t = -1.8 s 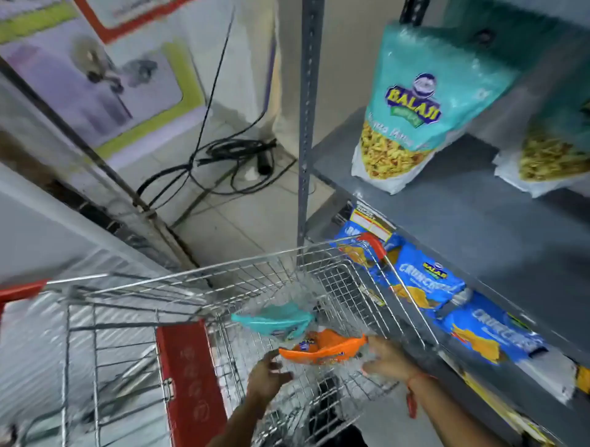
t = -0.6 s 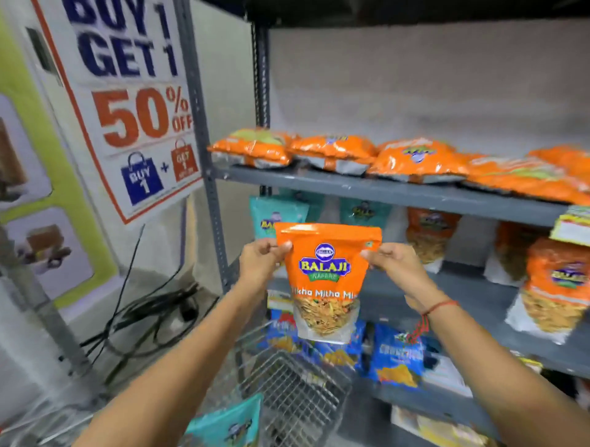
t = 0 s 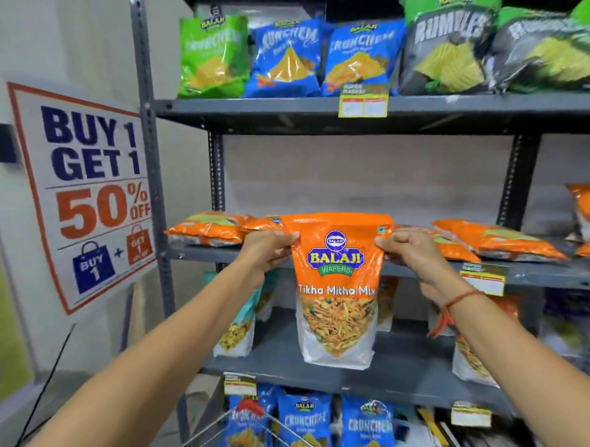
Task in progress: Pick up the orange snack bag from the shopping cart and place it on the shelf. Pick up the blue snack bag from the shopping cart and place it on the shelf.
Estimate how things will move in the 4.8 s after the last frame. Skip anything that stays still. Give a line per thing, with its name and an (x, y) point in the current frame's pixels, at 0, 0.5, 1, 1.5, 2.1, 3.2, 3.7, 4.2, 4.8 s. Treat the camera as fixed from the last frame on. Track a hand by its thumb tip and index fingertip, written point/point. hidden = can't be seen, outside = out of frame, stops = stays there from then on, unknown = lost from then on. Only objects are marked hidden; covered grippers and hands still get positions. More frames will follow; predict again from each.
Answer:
orange Balaji Tikha Mitha Mix pouch: (336, 288) (378, 329) (396, 328) stops
teal Balaji Khatta Mitha Mix pouch: outside outside outside outside outside outside (265, 337) (308, 298) (304, 325)
left hand: (300, 233)/(292, 233) (351, 294)/(347, 294) (375, 301)/(371, 303) (363, 303)/(357, 301) outside/(155, 444) outside (223, 318)/(222, 318) (268, 260)/(267, 261) (275, 303)/(272, 304)
right hand: (373, 239)/(379, 251) (410, 294)/(413, 307) (421, 305)/(422, 313) (416, 301)/(429, 300) outside/(245, 435) outside (296, 318)/(303, 329) (342, 265)/(340, 271) (329, 302)/(327, 307)

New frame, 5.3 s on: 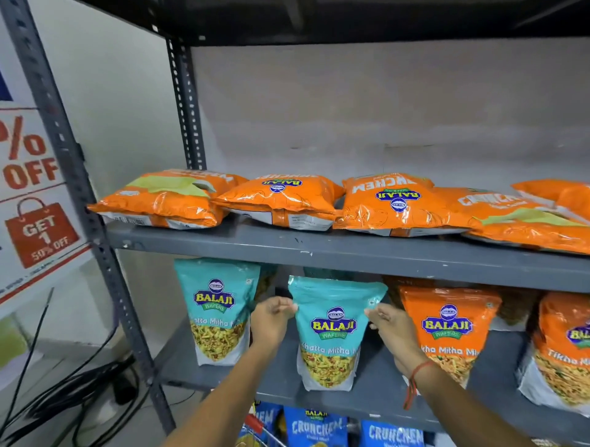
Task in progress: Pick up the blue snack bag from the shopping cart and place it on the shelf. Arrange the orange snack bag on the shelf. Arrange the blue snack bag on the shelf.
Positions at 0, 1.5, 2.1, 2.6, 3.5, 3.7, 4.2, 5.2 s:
orange Balaji Tikha Mitha Mix pouch: (447, 334) (447, 334) (447, 334) (436, 340) (439, 334) stops
teal Balaji Khatta Mitha Mix pouch: (332, 332) (330, 320) (325, 325) stops
orange Balaji Tikha Mitha Mix pouch: (564, 355) (564, 355) (564, 355) (564, 355) (564, 355) (564, 355) (586, 356) (581, 366)
left hand: (297, 307)/(296, 307) (319, 364)/(310, 351) (420, 402)/(410, 383) (425, 383)/(406, 362) (569, 416)/(541, 391) (567, 408)/(517, 371) (571, 404)/(534, 374) (251, 393)/(230, 377)
right hand: (366, 310)/(364, 317) (345, 381)/(360, 348) (478, 422)/(485, 399) (456, 391)/(459, 371) outside outside outside/(588, 390) (301, 446)/(303, 415)

